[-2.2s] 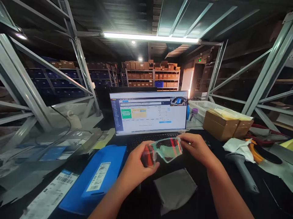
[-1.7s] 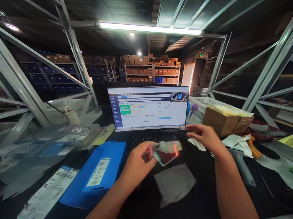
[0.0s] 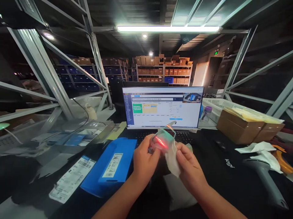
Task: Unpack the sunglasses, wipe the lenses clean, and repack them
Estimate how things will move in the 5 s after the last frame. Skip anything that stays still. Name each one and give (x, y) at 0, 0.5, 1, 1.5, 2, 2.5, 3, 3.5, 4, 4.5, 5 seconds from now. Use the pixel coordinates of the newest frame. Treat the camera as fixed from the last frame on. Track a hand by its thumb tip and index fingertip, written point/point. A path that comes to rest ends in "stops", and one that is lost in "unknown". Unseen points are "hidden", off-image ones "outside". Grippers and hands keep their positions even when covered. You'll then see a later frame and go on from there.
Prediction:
clear-framed sunglasses with red mirrored lenses: (162, 140) (172, 147) (169, 141) (167, 142) (166, 143) (168, 143) (168, 143) (166, 144) (173, 145) stops
small white cleaning cloth: (173, 158) (170, 157) (165, 155) (164, 152) (163, 152) (164, 151) (164, 151) (163, 153) (183, 149) (181, 145) (181, 145)
left hand: (157, 145)/(158, 138) (169, 156)/(170, 146) (164, 154)/(163, 143) (162, 155)/(163, 146) (160, 155)/(162, 149) (161, 153)/(163, 148) (162, 153)/(163, 150) (161, 153)/(163, 148) (165, 152)/(169, 144) (166, 154)/(168, 146) (166, 155)/(169, 147)
right hand: (179, 150)/(174, 156) (177, 150)/(192, 159) (172, 150)/(187, 161) (171, 151)/(186, 162) (169, 153)/(184, 164) (170, 152)/(183, 162) (168, 153)/(182, 165) (168, 153)/(183, 167) (181, 139)/(191, 145) (182, 141)/(191, 149) (184, 139)/(192, 150)

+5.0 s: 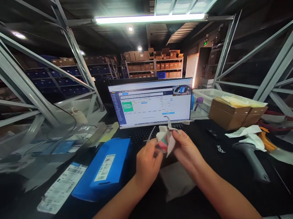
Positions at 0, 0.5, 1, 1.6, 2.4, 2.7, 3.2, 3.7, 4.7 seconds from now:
clear-framed sunglasses with red mirrored lenses: (163, 141) (164, 140) (162, 150) (159, 159) (168, 163) (159, 155) (167, 165) (164, 159) (159, 152)
small white cleaning cloth: (169, 139) (169, 139) (188, 132) (161, 161) (183, 170) (161, 165) (162, 165) (172, 160) (165, 157)
left hand: (157, 150)/(159, 142) (155, 147)/(160, 140) (152, 148)/(157, 137) (161, 156)/(164, 150) (159, 156)/(166, 150) (158, 156)/(165, 155) (160, 156)/(165, 153) (159, 155)/(164, 148) (159, 154)/(165, 147)
right hand: (171, 133)/(181, 142) (170, 132)/(182, 140) (194, 134)/(212, 138) (161, 155)/(173, 159) (175, 167)/(187, 157) (162, 158)/(175, 158) (163, 157)/(175, 156) (167, 162)/(179, 156) (164, 159)/(174, 152)

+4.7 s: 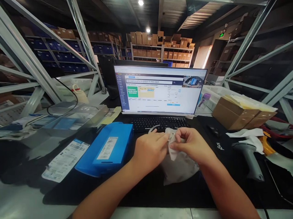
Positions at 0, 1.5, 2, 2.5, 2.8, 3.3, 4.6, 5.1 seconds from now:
clear-framed sunglasses with red mirrored lenses: (166, 141) (168, 137) (169, 138) (173, 138) (164, 130) (164, 129) (168, 127) (167, 130)
small white cleaning cloth: (173, 147) (175, 143) (173, 150) (194, 118) (204, 117) (161, 145) (169, 137) (164, 144)
left hand: (166, 143)/(173, 137) (165, 140)/(173, 133) (168, 143)/(175, 138) (162, 138)/(167, 129) (155, 135)/(158, 126) (161, 136)/(157, 126) (166, 141)/(167, 130) (165, 143)/(165, 133)
right hand: (172, 148)/(182, 143) (172, 142)/(178, 139) (173, 142)/(178, 143) (202, 116)/(207, 121) (219, 110)/(215, 119) (165, 138)/(176, 143) (175, 130)/(187, 139) (172, 136)/(186, 149)

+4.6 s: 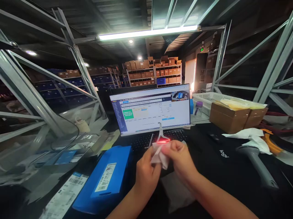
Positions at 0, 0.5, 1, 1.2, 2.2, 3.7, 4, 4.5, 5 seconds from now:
clear-framed sunglasses with red mirrored lenses: (160, 144) (159, 148) (158, 145) (163, 153) (162, 154) (164, 165) (158, 159) (159, 161) (160, 165)
small white cleaning cloth: (160, 155) (154, 163) (155, 158) (169, 148) (169, 146) (169, 164) (158, 170) (161, 176) (164, 181)
left hand: (159, 159)/(159, 147) (158, 161)/(157, 151) (157, 158)/(158, 149) (161, 161)/(162, 148) (158, 162)/(163, 147) (153, 163)/(159, 154) (157, 162)/(160, 160) (158, 166)/(162, 164) (160, 166)/(164, 163)
right hand: (163, 146)/(178, 154) (160, 153)/(177, 165) (159, 149)/(173, 159) (168, 138)/(179, 150) (168, 141)/(178, 151) (170, 159)/(185, 162) (158, 162)/(171, 167) (162, 167)/(174, 167) (165, 169)/(178, 167)

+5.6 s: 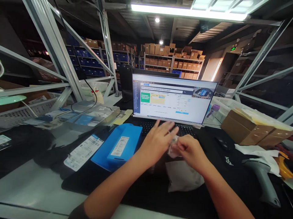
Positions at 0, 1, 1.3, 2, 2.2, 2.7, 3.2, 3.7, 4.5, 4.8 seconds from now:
clear-framed sunglasses with red mirrored lenses: (172, 147) (183, 131) (180, 132) (184, 143) (176, 131) (182, 141) (186, 143) (182, 131) (180, 136) (183, 142)
small white cleaning cloth: (174, 148) (189, 140) (179, 146) (194, 138) (174, 144) (192, 138) (198, 141) (182, 146) (193, 138) (216, 130)
left hand: (166, 139)/(175, 130) (176, 145)/(180, 142) (181, 147)/(179, 144) (182, 150)/(182, 147) (175, 142)/(172, 141) (179, 147)/(181, 146) (181, 149)/(182, 149) (180, 146)/(178, 145) (171, 141)/(175, 144) (170, 144)/(178, 145)
right hand: (176, 143)/(187, 150) (189, 134)/(201, 145) (182, 138)/(194, 148) (195, 133)/(205, 142) (177, 138)/(189, 149) (193, 130)/(201, 140) (198, 131)/(207, 139) (185, 138)/(198, 144) (199, 130)/(206, 136) (221, 130)/(236, 139)

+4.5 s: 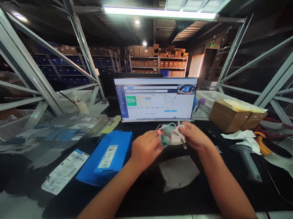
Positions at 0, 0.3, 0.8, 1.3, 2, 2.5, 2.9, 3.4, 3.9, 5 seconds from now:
clear-framed sunglasses with red mirrored lenses: (167, 135) (169, 141) (167, 154) (171, 159) (167, 147) (164, 144) (169, 150) (169, 146) (156, 130) (165, 132)
small white cleaning cloth: (179, 135) (198, 124) (176, 156) (187, 161) (170, 157) (170, 154) (180, 157) (192, 147) (186, 123) (164, 143)
left hand: (159, 142)/(162, 145) (157, 145)/(165, 145) (162, 156)/(163, 158) (166, 157)/(166, 157) (167, 153)/(165, 154) (166, 150)/(166, 152) (168, 153)/(171, 154) (160, 149)/(164, 150) (157, 137)/(155, 141) (166, 149)/(164, 151)
right hand: (182, 127)/(191, 131) (202, 124)/(216, 129) (170, 152)/(182, 149) (180, 162)/(192, 151) (170, 153)/(181, 151) (170, 151)/(179, 149) (176, 155)/(186, 150) (186, 142)/(194, 138) (191, 118)/(191, 122) (167, 138)/(182, 148)

